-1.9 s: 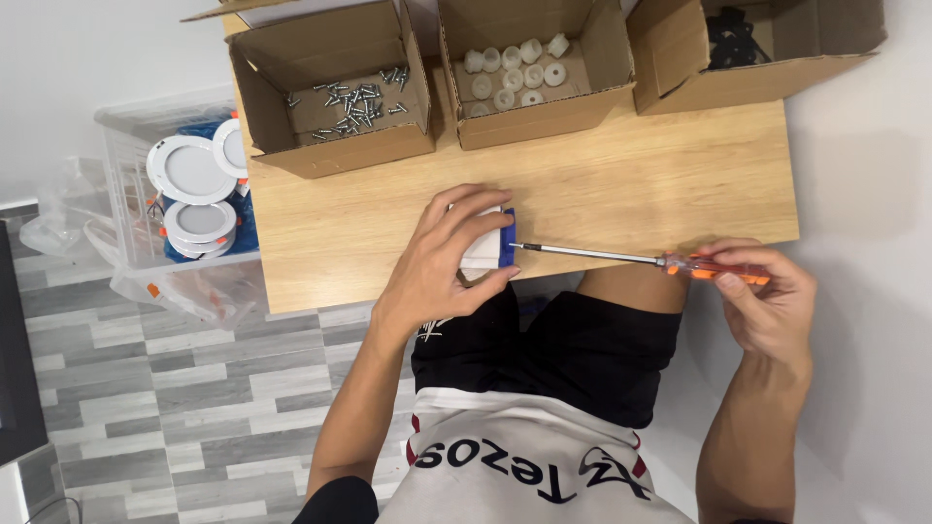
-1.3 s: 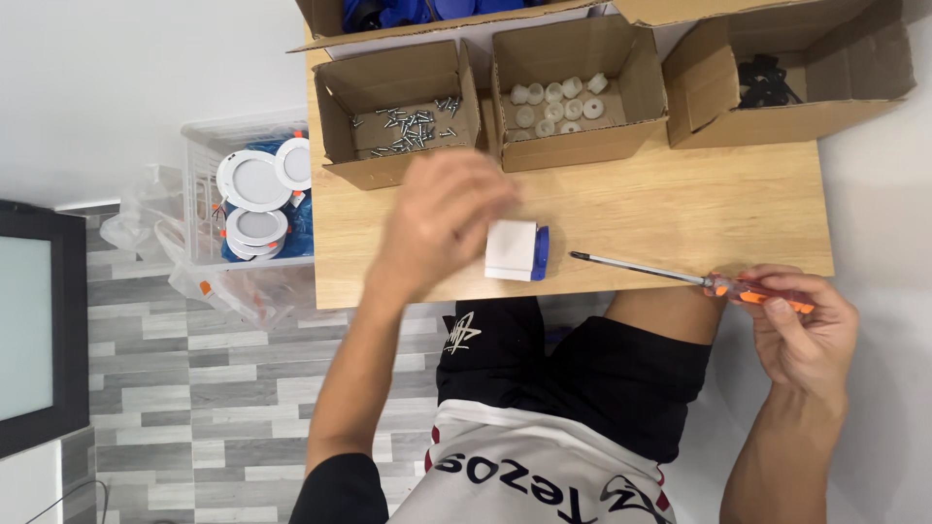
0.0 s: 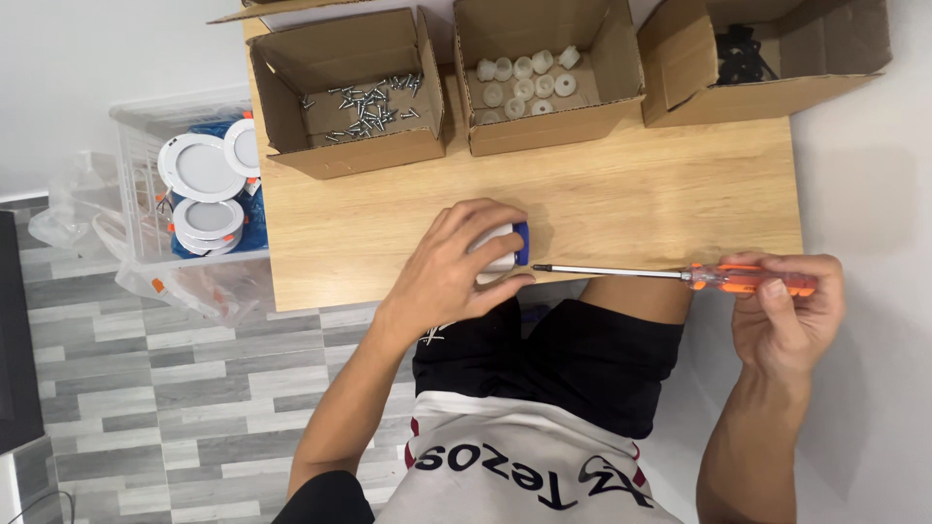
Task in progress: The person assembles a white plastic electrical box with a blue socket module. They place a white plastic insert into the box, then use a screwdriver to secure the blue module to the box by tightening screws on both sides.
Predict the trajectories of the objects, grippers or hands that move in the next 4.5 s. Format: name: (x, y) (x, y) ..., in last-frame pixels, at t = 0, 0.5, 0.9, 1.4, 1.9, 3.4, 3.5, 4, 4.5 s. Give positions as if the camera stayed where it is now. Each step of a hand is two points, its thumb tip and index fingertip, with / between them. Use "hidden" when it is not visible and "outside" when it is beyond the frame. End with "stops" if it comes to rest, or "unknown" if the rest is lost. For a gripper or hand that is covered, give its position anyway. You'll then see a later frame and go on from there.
orange-handled screwdriver: (676, 275) (664, 274) (658, 277) (650, 275) stops
left hand: (534, 277)/(519, 246) (526, 270)/(522, 249) (520, 273)/(524, 257) stops
right hand: (769, 281)/(776, 269) (750, 281)/(758, 270) (747, 276)/(734, 269) (726, 283)/(728, 268) (707, 300)/(720, 264) (719, 267)/(703, 249) (722, 260)/(699, 271) (714, 301)/(741, 281) (711, 286)/(708, 269)

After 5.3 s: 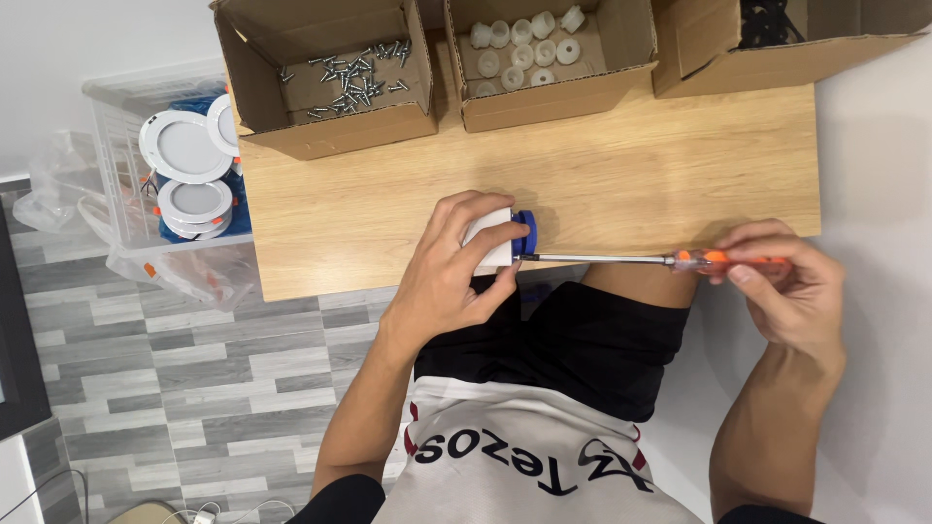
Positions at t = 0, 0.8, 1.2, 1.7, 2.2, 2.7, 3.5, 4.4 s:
orange-handled screwdriver: (658, 259) (656, 258) (654, 261) (653, 262) (668, 263) (680, 253) (678, 239) (673, 243)
left hand: (516, 255)/(523, 230) (517, 257)/(525, 231) (516, 257)/(523, 231) (515, 254)/(522, 233) (527, 269)/(518, 230) (513, 247)/(525, 241) (529, 277)/(513, 205) (529, 246)/(522, 216)
right hand: (732, 271)/(734, 256) (720, 278)/(741, 266) (728, 259)/(717, 250) (747, 264)/(712, 235) (748, 277)/(747, 261) (761, 268)/(763, 256) (747, 269)/(762, 251) (767, 249)/(753, 244)

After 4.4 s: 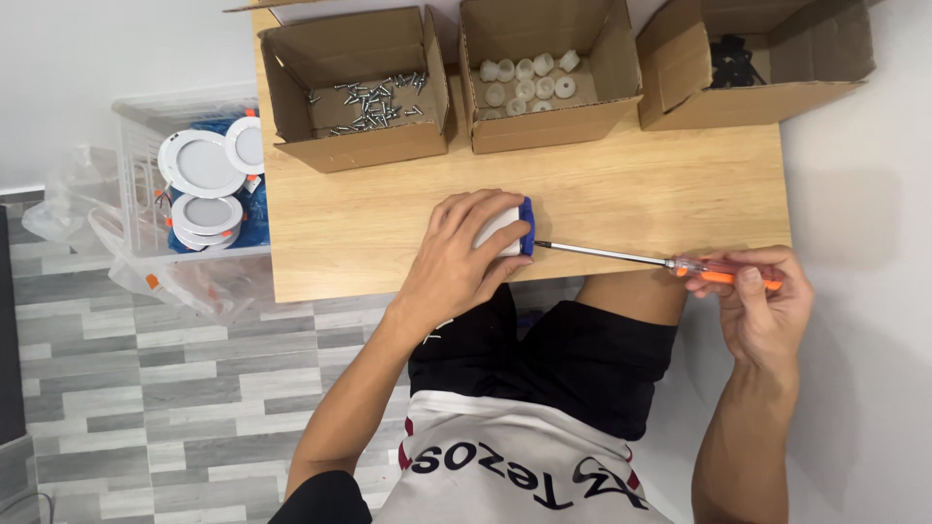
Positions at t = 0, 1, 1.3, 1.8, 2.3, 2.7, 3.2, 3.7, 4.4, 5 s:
orange-handled screwdriver: (661, 262) (642, 268) (644, 266) (644, 270) (642, 261) (646, 264) (643, 268) (644, 265) (646, 262) (650, 262)
right hand: (745, 267)/(733, 263) (709, 270)/(706, 268) (701, 289)/(712, 265) (713, 259)/(693, 269) (704, 279)/(695, 241) (703, 279)/(712, 263) (705, 267)/(701, 256) (724, 264)/(691, 250) (715, 278)/(704, 237) (711, 280)/(734, 261)

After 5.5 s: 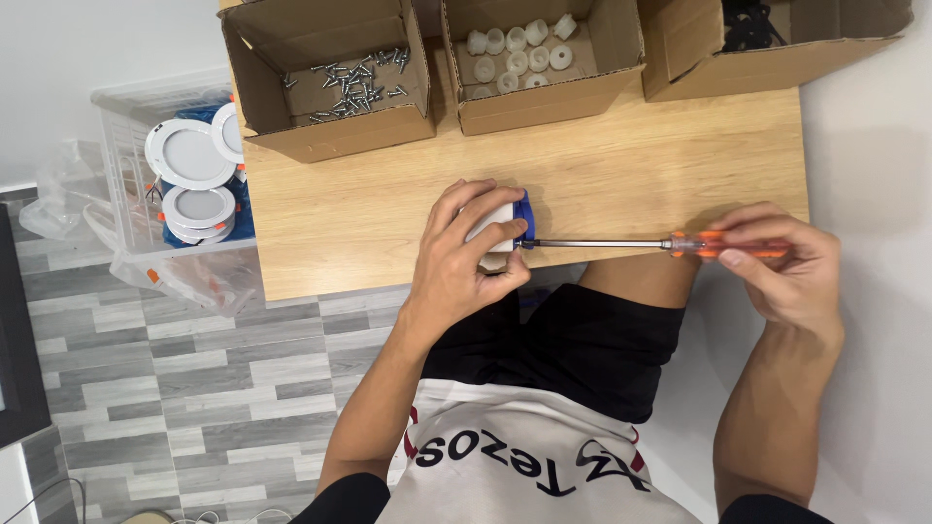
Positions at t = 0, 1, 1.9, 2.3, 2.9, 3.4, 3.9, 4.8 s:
orange-handled screwdriver: (658, 245) (668, 246) (662, 188) (627, 176) (610, 174) stops
white plastic electrical box: (492, 226) (491, 232) (485, 231) (485, 231) (491, 226) (457, 205) stops
blue socket module: (524, 220) (523, 225) (521, 233) (521, 233) (522, 229) (538, 252) (538, 301) (544, 307)
small silver screw: (520, 243) (525, 246) (361, 46) hidden hidden hidden hidden hidden
left hand: (513, 243)/(519, 231) (518, 242)/(517, 238) (372, 53)/(355, 70) (476, 180)/(454, 186) (512, 204)/(515, 196) (489, 230)/(484, 208) (496, 290)/(525, 254) (514, 305)/(528, 266)
right hand: (722, 254)/(729, 242) (722, 271)/(746, 273) (702, 216)/(721, 203) (672, 198)/(674, 191) (511, 258)/(513, 181) (528, 288)/(546, 211) (530, 335)/(541, 260) (573, 299)/(565, 303)

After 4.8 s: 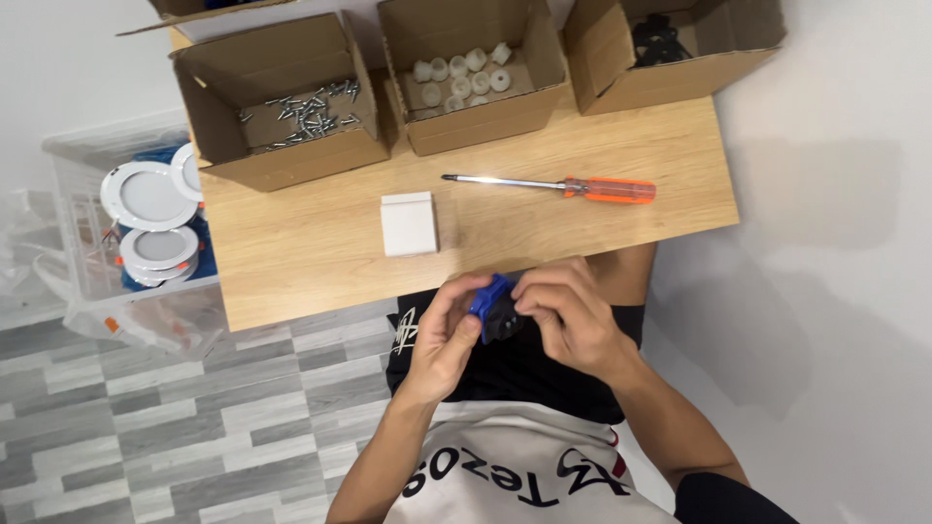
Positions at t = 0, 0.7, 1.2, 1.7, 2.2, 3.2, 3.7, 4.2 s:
orange-handled screwdriver: (549, 185) (549, 185) (549, 185) (548, 195) (543, 328) (538, 342) (530, 361) (534, 357)
blue socket module: (495, 309) (430, 330) (435, 313) (447, 313) (441, 289) (469, 255) (482, 255) (480, 252)
black rubber gasket: (502, 307) (758, 177) hidden hidden hidden hidden hidden hidden
left hand: (473, 313)/(484, 275) (400, 339)/(426, 275) (409, 325)/(440, 277) (451, 362)/(416, 304) (470, 314)/(434, 274) (480, 278)/(454, 253) (449, 251)/(464, 250) (447, 245)/(459, 247)
right hand: (522, 299)/(516, 304) (840, 190)/(844, 208) (592, 179)/(618, 152) (571, 212)/(569, 191) (564, 360)/(549, 316) (557, 379)/(543, 333) (553, 392)/(531, 346) (561, 385)/(536, 345)

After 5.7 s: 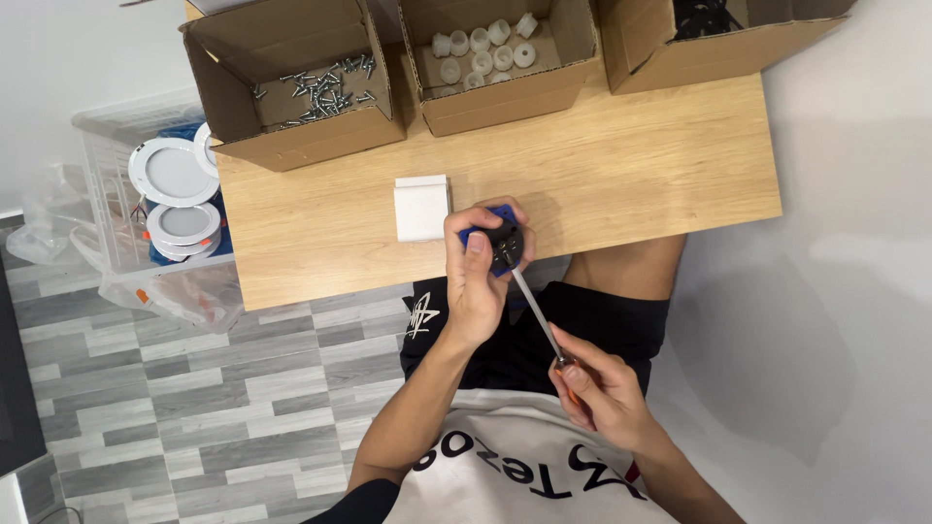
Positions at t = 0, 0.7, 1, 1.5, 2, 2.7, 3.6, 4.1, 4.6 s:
orange-handled screwdriver: (550, 339) (547, 333) (541, 342) (590, 272) (577, 191) (572, 178) (567, 195) stops
blue socket module: (497, 242) (492, 237) (492, 237) (446, 208) (449, 187) (483, 183) (538, 260) (548, 266) (552, 281)
left hand: (482, 236)/(495, 226) (475, 233)/(491, 223) (476, 232)/(492, 222) (408, 205)/(439, 187) (415, 194)/(443, 128) (479, 211)/(467, 139) (489, 251)/(522, 220) (499, 253)/(533, 231) (518, 269)/(561, 252)
right hand: (572, 373)/(556, 327) (555, 366)/(551, 321) (560, 373)/(542, 331) (615, 309)/(600, 273) (596, 221)/(591, 196) (563, 192)/(560, 175) (527, 299)/(558, 228) (548, 305)/(562, 235) (595, 199)/(579, 208)

